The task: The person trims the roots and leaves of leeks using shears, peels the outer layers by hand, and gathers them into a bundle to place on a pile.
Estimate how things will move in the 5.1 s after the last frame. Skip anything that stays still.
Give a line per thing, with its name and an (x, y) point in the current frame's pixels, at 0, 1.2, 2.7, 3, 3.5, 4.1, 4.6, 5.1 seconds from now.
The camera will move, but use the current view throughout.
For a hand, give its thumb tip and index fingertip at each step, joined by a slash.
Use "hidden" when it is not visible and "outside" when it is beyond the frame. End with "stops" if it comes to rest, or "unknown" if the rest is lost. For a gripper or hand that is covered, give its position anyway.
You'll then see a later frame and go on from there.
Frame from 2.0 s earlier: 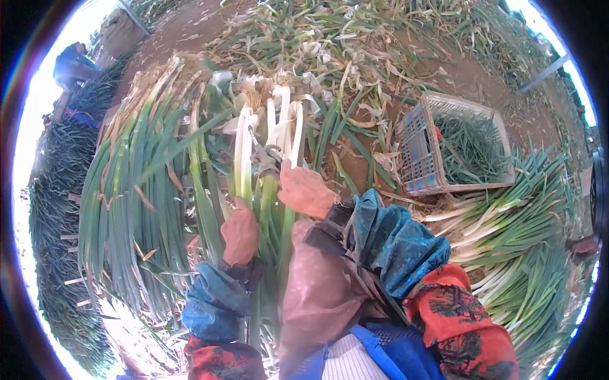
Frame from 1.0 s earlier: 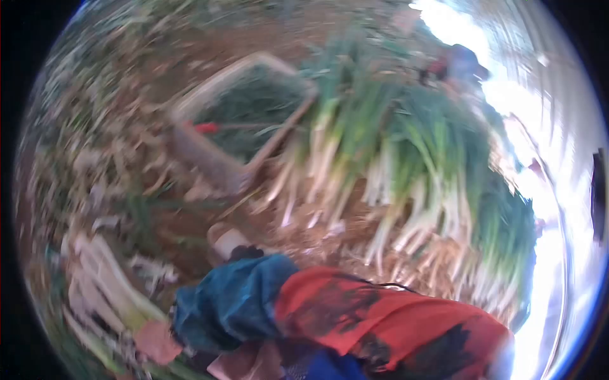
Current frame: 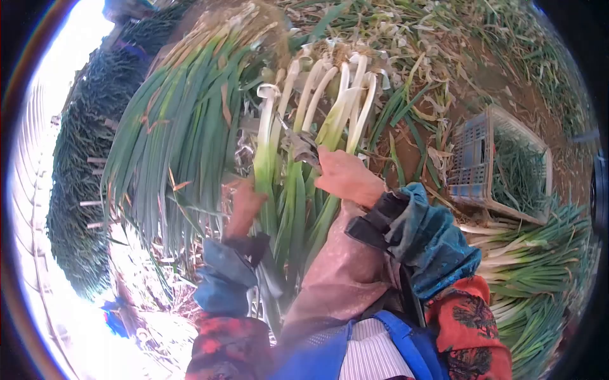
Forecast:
bunch of peeled leeks: (290, 176) (296, 174) (307, 159) (312, 164) (310, 163) (325, 156) (318, 160) (309, 149)
metal air gun with hose: (303, 148) (296, 156) (319, 137) (358, 104) (322, 124) (382, 125) hidden hidden
left hand: (265, 195)/(262, 175) (277, 197)/(274, 188) (330, 204)/(325, 193) (273, 156)/(271, 155) (282, 154)/(271, 148) (309, 128)/(298, 124) (294, 136)/(282, 130) (294, 129)/(290, 117)
right hand: (320, 183)/(326, 163) (315, 182)/(320, 165) (340, 167)/(347, 150) (363, 134)/(371, 123) (334, 159)/(343, 144) (389, 156)/(400, 143) (390, 134)/(400, 126) (333, 132)/(330, 117)

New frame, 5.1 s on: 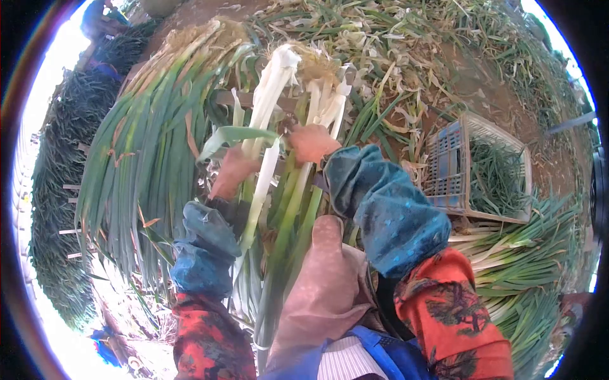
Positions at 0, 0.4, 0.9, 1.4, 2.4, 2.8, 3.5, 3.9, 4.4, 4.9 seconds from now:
bunch of peeled leeks: (276, 180) (275, 174) (288, 177) (300, 171) (361, 315) (369, 320) (362, 288) (370, 290) (370, 294) (378, 294)
left hand: (259, 159)/(255, 146) (258, 167)/(253, 158) (267, 153)/(252, 150) (294, 165)/(299, 158) (344, 332)/(349, 309) (365, 350)/(365, 300) (343, 326)/(349, 290) (350, 333)/(352, 291) (349, 337)/(354, 296) (356, 328)/(364, 290)
right hand: (301, 160)/(297, 143) (295, 126)/(297, 127) (339, 126)/(349, 135) (319, 145)/(313, 144) (396, 297)/(390, 274) (428, 251)/(450, 208) (493, 116)/(486, 87) (416, 156)/(427, 147) (469, 88)/(464, 83) (440, 162)/(445, 161)

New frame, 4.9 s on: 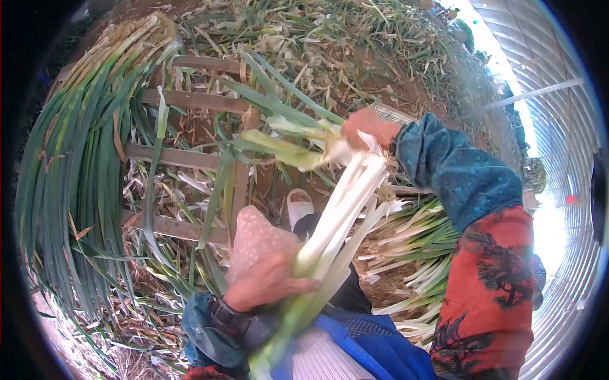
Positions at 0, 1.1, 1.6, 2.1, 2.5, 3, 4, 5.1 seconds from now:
bunch of peeled leeks: (322, 256) (320, 239) (317, 250) (318, 247) (315, 241) (315, 253) (317, 254) (313, 248)
left hand: (315, 286)/(310, 252) (301, 282)/(301, 243) (300, 286)/(298, 252) (305, 278)/(304, 247) (301, 275)/(298, 247) (300, 281)/(298, 248) (306, 281)/(301, 255) (296, 275)/(293, 244)
right hand: (354, 138)/(358, 137) (375, 60)/(378, 58) (379, 135)/(370, 123) (341, 129)/(338, 122) (396, 93)/(395, 77) (352, 191)/(367, 161) (344, 146)/(349, 135) (367, 199)/(362, 191)

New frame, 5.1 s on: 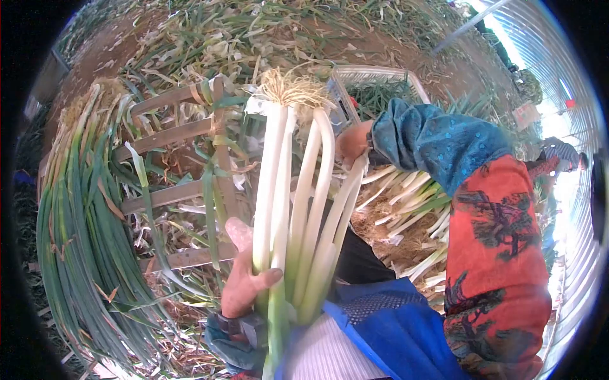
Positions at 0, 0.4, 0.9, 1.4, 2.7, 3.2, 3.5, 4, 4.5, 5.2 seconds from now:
bunch of peeled leeks: (293, 242) (289, 244) (291, 246) (300, 245) (324, 240) (359, 261) (348, 256) (379, 248) (374, 259) (556, 303)
left hand: (280, 275)/(277, 243) (279, 276)/(275, 244) (282, 276)/(280, 246) (288, 271)/(283, 237) (293, 259)/(288, 241) (327, 268)/(319, 227) (468, 356)/(468, 319) (370, 266)/(375, 252) (350, 261)/(343, 247) (545, 300)/(550, 299)
right hand: (351, 168)/(345, 162) (352, 83)/(349, 73) (368, 79)/(366, 71) (288, 66)/(290, 62) (365, 132)/(368, 98) (342, 223)/(345, 218) (331, 217)/(339, 207) (368, 212)/(372, 198) (366, 269)/(362, 237) (539, 312)/(546, 294)

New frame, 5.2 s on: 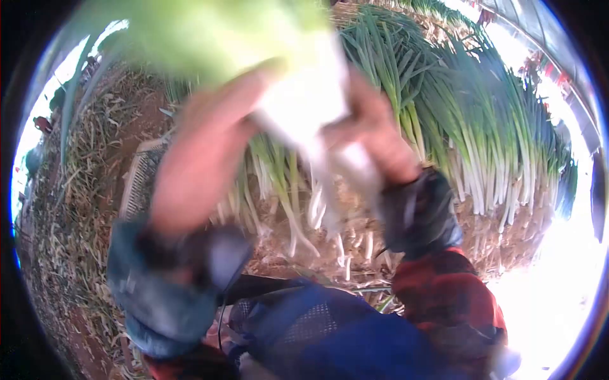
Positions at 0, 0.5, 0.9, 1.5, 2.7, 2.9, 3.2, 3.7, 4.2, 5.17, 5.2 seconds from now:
bunch of peeled leeks: (281, 71) (397, 121) (386, 97) (382, 99) hidden hidden hidden hidden hidden hidden hidden
metal air gun with hose: hidden hidden hidden hidden hidden hidden hidden (208, 316) (102, 374) outside outside
left hand: (272, 122)/(292, 88) (147, 269)/(145, 250) (135, 324)/(128, 309) (141, 340)/(142, 333) outside outside outside outside outside outside outside
right hand: (331, 129)/(311, 80) (399, 150)/(422, 145) (354, 107)/(372, 101) (332, 140)/(345, 136) (154, 311)/(147, 298) (176, 335)/(173, 327) (221, 329)/(219, 327) (207, 314)/(207, 310) (123, 378)/(120, 374) outside outside

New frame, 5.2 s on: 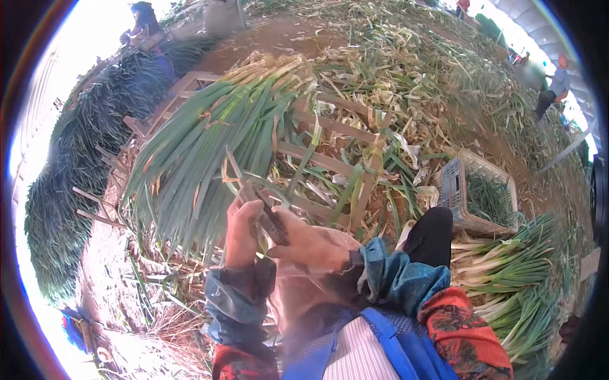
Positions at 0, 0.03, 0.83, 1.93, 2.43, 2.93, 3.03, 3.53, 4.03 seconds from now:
metal air gun with hose: (255, 201) (249, 202) (294, 154) (325, 156) (349, 182) (462, 209) (487, 232) (396, 75) (305, 140)
left hand: (253, 202)/(262, 190) (248, 203)/(257, 190) (250, 219)/(224, 201) (314, 377)/(300, 376) (337, 379)/outside (314, 377)/(309, 378) (307, 375)/(303, 376) (281, 351)/(279, 352) (258, 245)/(255, 239)
right hand: (270, 250)/(275, 222) (266, 251)/(272, 221) (292, 183)/(291, 179) (333, 167)/(320, 171) (357, 179)/(341, 180) (473, 213)/(458, 214) (491, 228)/(479, 228) (413, 88)/(389, 95) (312, 163)/(319, 154)

